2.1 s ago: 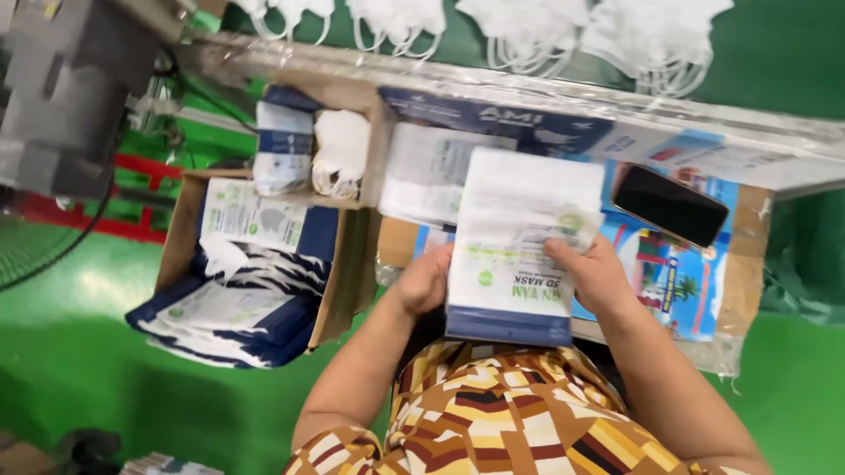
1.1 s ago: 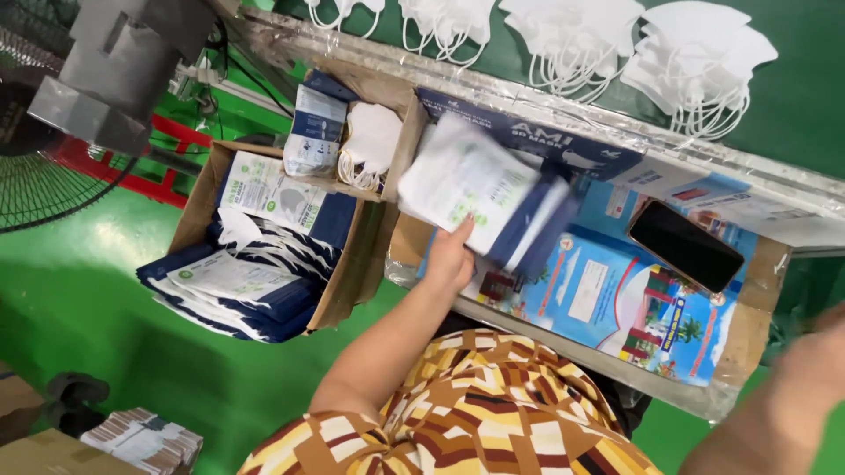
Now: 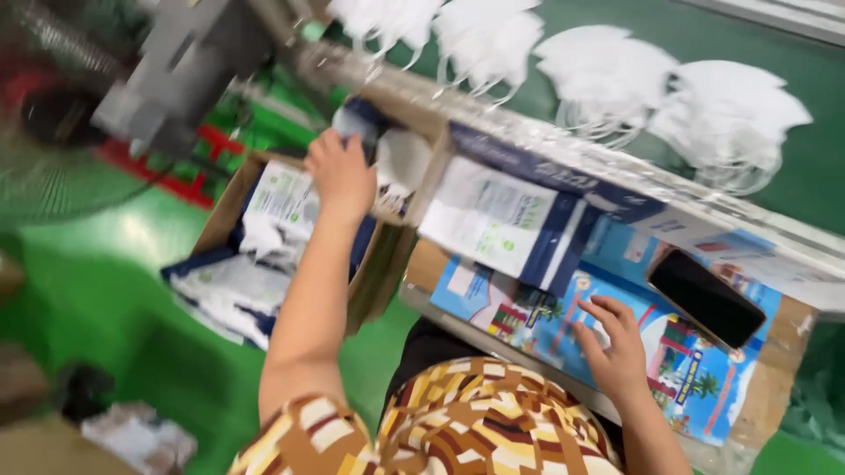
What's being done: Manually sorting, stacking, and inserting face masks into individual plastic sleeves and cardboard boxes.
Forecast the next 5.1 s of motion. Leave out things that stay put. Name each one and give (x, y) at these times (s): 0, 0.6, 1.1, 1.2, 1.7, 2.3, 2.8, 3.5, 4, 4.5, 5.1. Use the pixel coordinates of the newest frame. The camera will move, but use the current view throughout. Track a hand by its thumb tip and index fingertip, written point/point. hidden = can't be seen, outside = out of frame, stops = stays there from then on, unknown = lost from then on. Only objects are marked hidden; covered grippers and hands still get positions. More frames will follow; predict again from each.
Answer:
bundle of white face masks: (729, 116) (789, 101) (671, 305) (658, 320) (635, 323) (655, 343) (586, 340) hidden hidden hidden hidden
white and navy mask sleeve: hidden hidden hidden hidden hidden hidden (548, 232) (670, 355) (706, 357) (701, 337) (831, 288)
left hand: (380, 164)/(367, 138) (715, 145)/(728, 109) (594, 284)/(603, 238) (603, 316)/(622, 241) (587, 320)/(633, 288) (533, 256)/(538, 232) (541, 261)/(537, 258) (608, 322)/(612, 314) (588, 316)/(588, 302) (588, 301)/(584, 298) (660, 212)/(662, 170)
right hand: (576, 323)/(581, 301) (592, 325)/(596, 317) (640, 330)/(654, 313) (608, 341)/(644, 310) (590, 334)/(622, 304) (639, 354)/(646, 336) (581, 339)/(589, 313) (563, 347)/(560, 334) (590, 348)/(590, 331) (618, 340)/(615, 325) (732, 329)/(725, 311)

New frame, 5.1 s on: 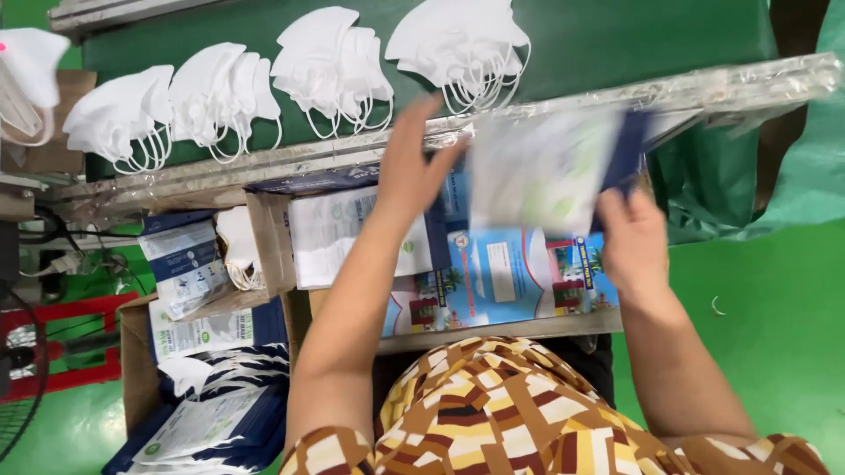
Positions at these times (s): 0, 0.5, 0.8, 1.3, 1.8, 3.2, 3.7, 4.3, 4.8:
bundle of white face masks: (458, 42) (483, 31) (504, 208) (488, 241) (552, 250) (478, 274) (514, 251) hidden hidden
white and navy mask sleeve: (554, 169) (663, 34) (663, 34) (663, 34) (663, 34) hidden hidden hidden hidden
white and navy mask sleeve: hidden hidden hidden hidden (357, 240) (409, 250) (445, 274) (456, 286) (450, 279)
left hand: (465, 146)/(444, 110) (466, 87)/(463, 57) (468, 233)/(470, 194) (475, 277)/(480, 208) (451, 238)/(434, 215) (472, 241)/(462, 242) (481, 249)/(472, 237) (469, 237)/(460, 239) (451, 238)/(447, 235)
right hand: (584, 204)/(572, 191) (557, 221)/(557, 190) (521, 223)/(528, 193) (485, 263)/(486, 234) (548, 249)/(546, 234) (493, 267)/(500, 248) (500, 280)/(492, 272) (496, 278)/(494, 272) (522, 265)/(518, 258)

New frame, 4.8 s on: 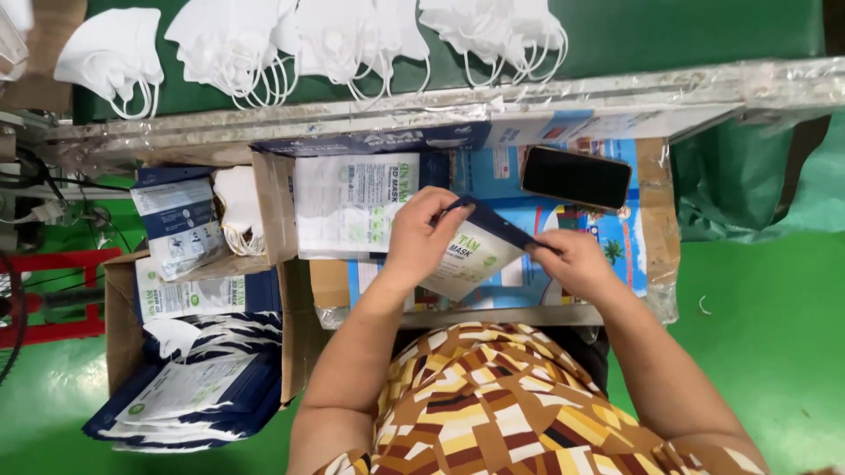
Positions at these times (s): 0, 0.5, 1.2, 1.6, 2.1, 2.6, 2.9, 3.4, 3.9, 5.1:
bundle of white face masks: (492, 29) outside (495, 227) (496, 231) (625, 226) (475, 255) (505, 219) hidden hidden hidden
bundle of white face masks: (359, 33) (359, 33) (359, 33) (359, 33) (359, 33) (359, 33) (359, 33) (359, 33) (359, 33) (503, 190)
white and navy mask sleeve: (473, 251) outside outside outside outside outside hidden hidden hidden hidden
white and navy mask sleeve: hidden hidden hidden hidden (362, 203) (409, 200) (407, 226) (449, 251) (459, 243) (724, 0)
left hand: (469, 212)/(465, 209) (533, 27)/outside (462, 233)/(445, 170) (475, 243)/(492, 200) (432, 216)/(420, 186) (451, 222)/(442, 221) (468, 240)/(458, 242) (450, 216)/(452, 216) (458, 228)/(451, 227) (466, 220)/(461, 173)
right hand: (531, 248)/(528, 241) (575, 195)/(568, 171) (508, 240)/(516, 203) (485, 256)/(499, 199) (554, 225)/(553, 224) (488, 263)/(484, 247) (494, 228)/(493, 220) (482, 278)/(475, 257) (502, 247)/(496, 236) (523, 214)/(530, 182)

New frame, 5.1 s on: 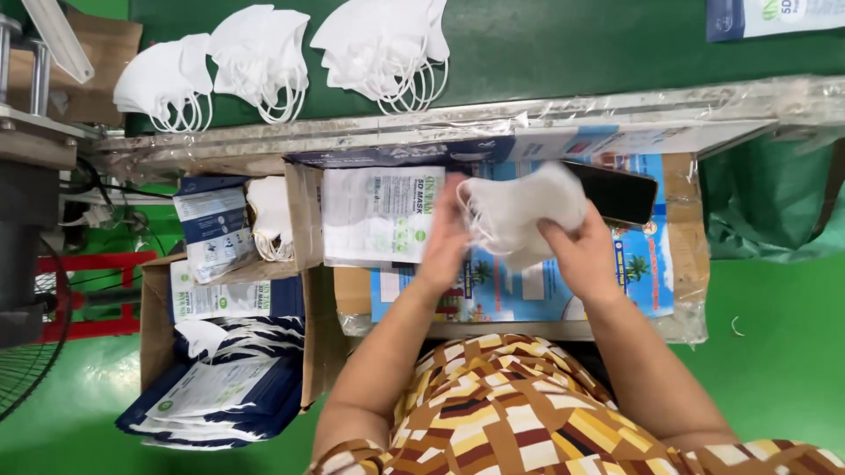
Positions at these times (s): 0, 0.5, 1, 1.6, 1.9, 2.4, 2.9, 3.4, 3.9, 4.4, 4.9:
bundle of white face masks: (526, 211) (517, 235) (553, 217) (528, 242) (505, 259) hidden hidden hidden hidden hidden hidden
white and navy mask sleeve: hidden hidden (393, 213) (462, 215) (471, 264) (472, 277) (481, 287) (493, 238) (498, 256) (503, 255) (513, 252)
left hand: (486, 237)/(482, 191) (500, 267)/(509, 209) (452, 219)/(447, 198) (486, 255)/(479, 251) (481, 237)/(480, 221) (488, 239)/(482, 241) (488, 248)/(486, 239) (478, 248)/(475, 233) (493, 258)/(491, 244) (486, 251)/(486, 240) (509, 252)/(504, 245)
right hand: (543, 234)/(552, 203) (510, 264)/(524, 225) (562, 230)/(566, 213) (517, 243)/(521, 232) (501, 284)/(492, 273) (498, 286)/(492, 272) (511, 260)/(511, 238) (521, 266)/(529, 247) (524, 253)/(522, 240) (528, 254)/(524, 240) (535, 262)/(527, 248)

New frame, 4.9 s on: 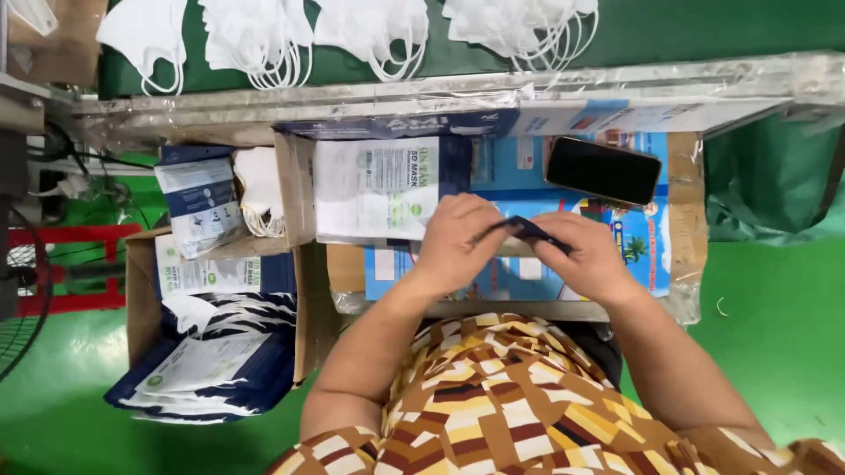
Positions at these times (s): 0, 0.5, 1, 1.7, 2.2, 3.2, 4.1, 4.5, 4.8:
bundle of white face masks: (518, 20) (518, 20) outside (495, 235) (510, 242) (488, 269) (485, 224) (521, 207) (508, 227)
white and navy mask sleeve: (515, 237) (663, 89) outside hidden hidden hidden hidden hidden hidden
white and navy mask sleeve: hidden hidden hidden hidden hidden (393, 194) (434, 195) (445, 206) (475, 256)
left hand: (511, 237)/(506, 230) (476, 132)/(461, 94) (499, 24)/outside (488, 263)/(490, 194) (483, 251)/(502, 201) (443, 186)/(436, 186) (473, 232)/(476, 217) (487, 228)/(484, 221) (473, 211)/(468, 194)
right hand: (538, 247)/(529, 233) (624, 191)/(620, 185) (585, 216)/(576, 200) (499, 264)/(511, 207) (499, 256)/(511, 205) (517, 263)/(511, 246) (494, 226)/(491, 213) (508, 210)/(516, 201) (499, 251)/(489, 245)

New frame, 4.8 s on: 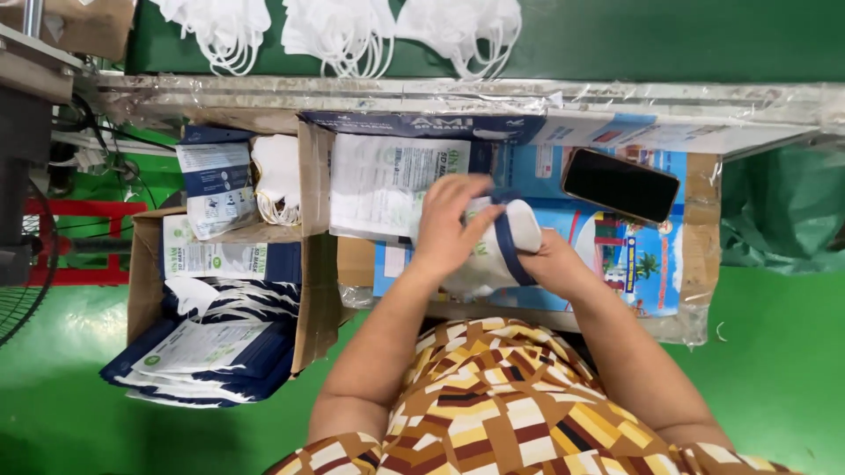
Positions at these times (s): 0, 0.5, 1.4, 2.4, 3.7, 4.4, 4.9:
bundle of white face masks: (459, 24) (459, 24) (459, 24) (534, 211) (546, 217) (534, 207) hidden
white and navy mask sleeve: (486, 253) (489, 258) (582, 132) (786, 35) stops
white and navy mask sleeve: hidden hidden hidden hidden (406, 187) (455, 201) (488, 250)
left hand: (490, 207)/(486, 190) (495, 229)/(492, 223) (493, 120)/(489, 95) (492, 220)/(468, 147) (470, 197)/(465, 184) (512, 225)/(503, 221) (499, 202)/(496, 197)
right hand: (508, 250)/(499, 243) (515, 255)/(516, 239) (626, 195)/(620, 193) (547, 225)/(560, 192) (559, 238)/(556, 209) (519, 226)/(519, 219) (517, 258)/(514, 230)

